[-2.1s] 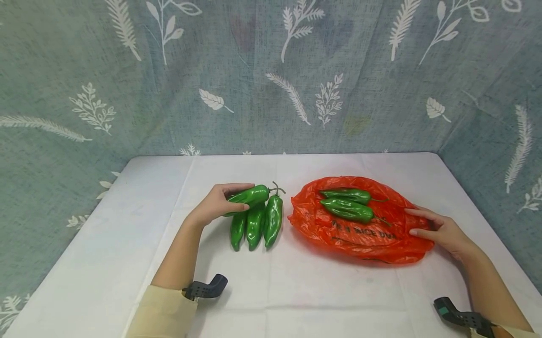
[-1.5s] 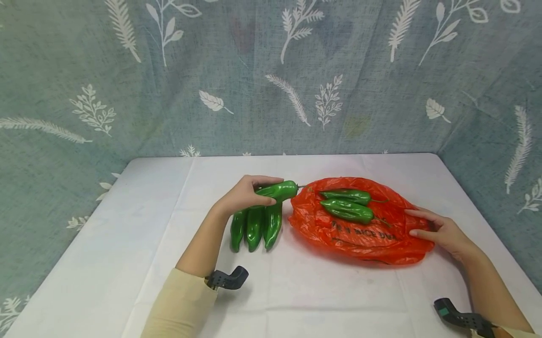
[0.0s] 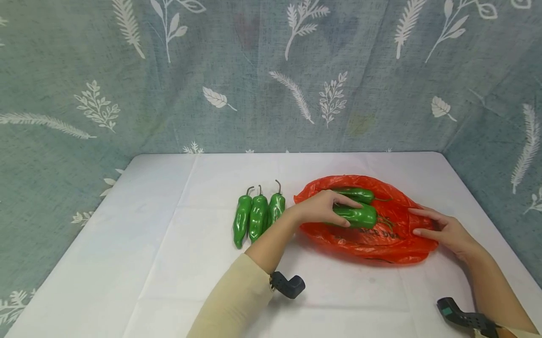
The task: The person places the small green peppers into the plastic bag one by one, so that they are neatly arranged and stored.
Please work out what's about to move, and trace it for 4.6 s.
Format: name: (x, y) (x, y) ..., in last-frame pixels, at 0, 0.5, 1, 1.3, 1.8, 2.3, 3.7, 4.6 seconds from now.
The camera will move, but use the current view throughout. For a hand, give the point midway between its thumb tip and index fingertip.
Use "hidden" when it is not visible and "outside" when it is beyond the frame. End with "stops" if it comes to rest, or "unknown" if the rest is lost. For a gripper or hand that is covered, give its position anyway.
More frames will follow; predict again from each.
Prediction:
green pepper: (352, 216) (357, 224) (357, 226) (359, 227) stops
left hand: (345, 217) (348, 222) (348, 225) (348, 223) (346, 215) (336, 207) (275, 207) (240, 203)

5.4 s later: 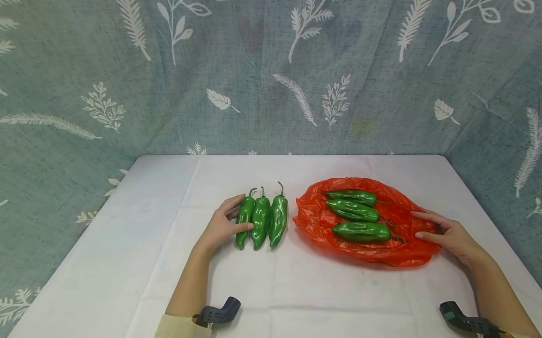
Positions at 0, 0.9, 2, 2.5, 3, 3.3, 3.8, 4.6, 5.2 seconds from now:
green pepper: (244, 222) (235, 209) (230, 207) (236, 200) (250, 191) (263, 187) (286, 182) (325, 181) (355, 190)
left hand: (240, 209) (232, 205) (228, 202) (234, 196) (247, 189) (259, 185) (282, 180) (322, 180) (351, 192)

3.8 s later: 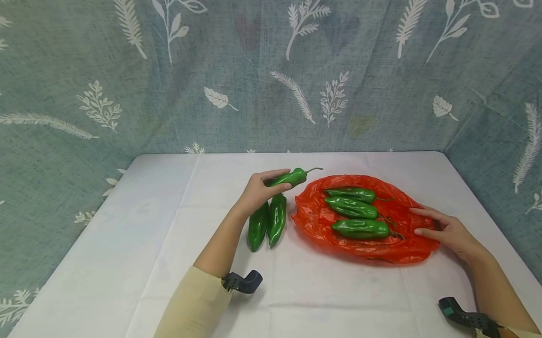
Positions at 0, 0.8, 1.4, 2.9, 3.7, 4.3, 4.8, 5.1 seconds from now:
green pepper: (285, 180) (323, 179) (353, 188) (355, 195) stops
left hand: (280, 178) (321, 178) (350, 189) (355, 189) (328, 183) (309, 188) (282, 198) (270, 204)

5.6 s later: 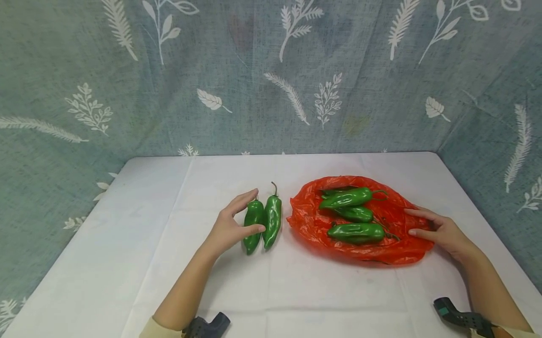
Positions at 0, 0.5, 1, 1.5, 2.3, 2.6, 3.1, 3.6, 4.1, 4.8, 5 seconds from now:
green pepper: (253, 225) (253, 225) (254, 225) (250, 217) (245, 209) (245, 206) (250, 199) (265, 192) (285, 189) (319, 188) (329, 191)
left hand: (253, 209) (250, 210) (252, 213) (247, 211) (243, 205) (243, 202) (248, 195) (263, 189) (284, 185) (317, 187) (326, 191)

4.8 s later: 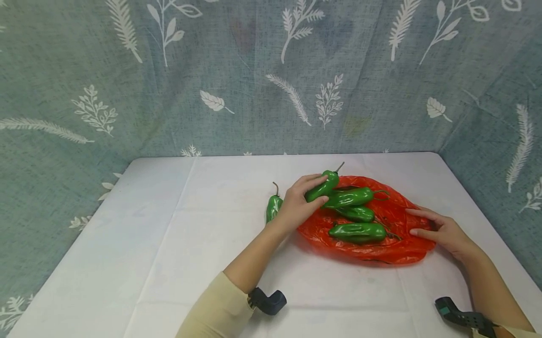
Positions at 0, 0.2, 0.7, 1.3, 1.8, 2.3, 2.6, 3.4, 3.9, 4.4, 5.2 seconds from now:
green pepper: (320, 188) (330, 190) (351, 205) (355, 216) (354, 214) (350, 214) stops
left hand: (318, 187) (327, 190) (347, 205) (350, 216) (347, 214) (344, 211) (339, 207) (311, 198) (288, 195) (273, 195) (267, 200)

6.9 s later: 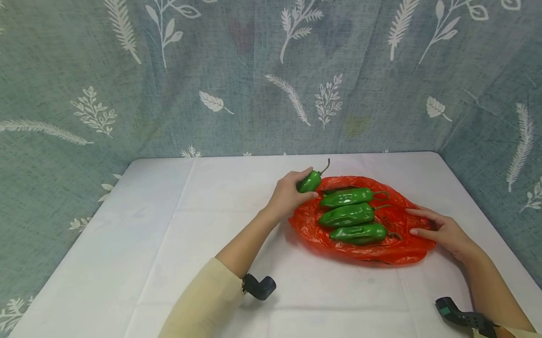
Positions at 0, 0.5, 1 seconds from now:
green pepper: (303, 188) (327, 190) (344, 198)
left hand: (305, 180) (327, 184) (342, 191)

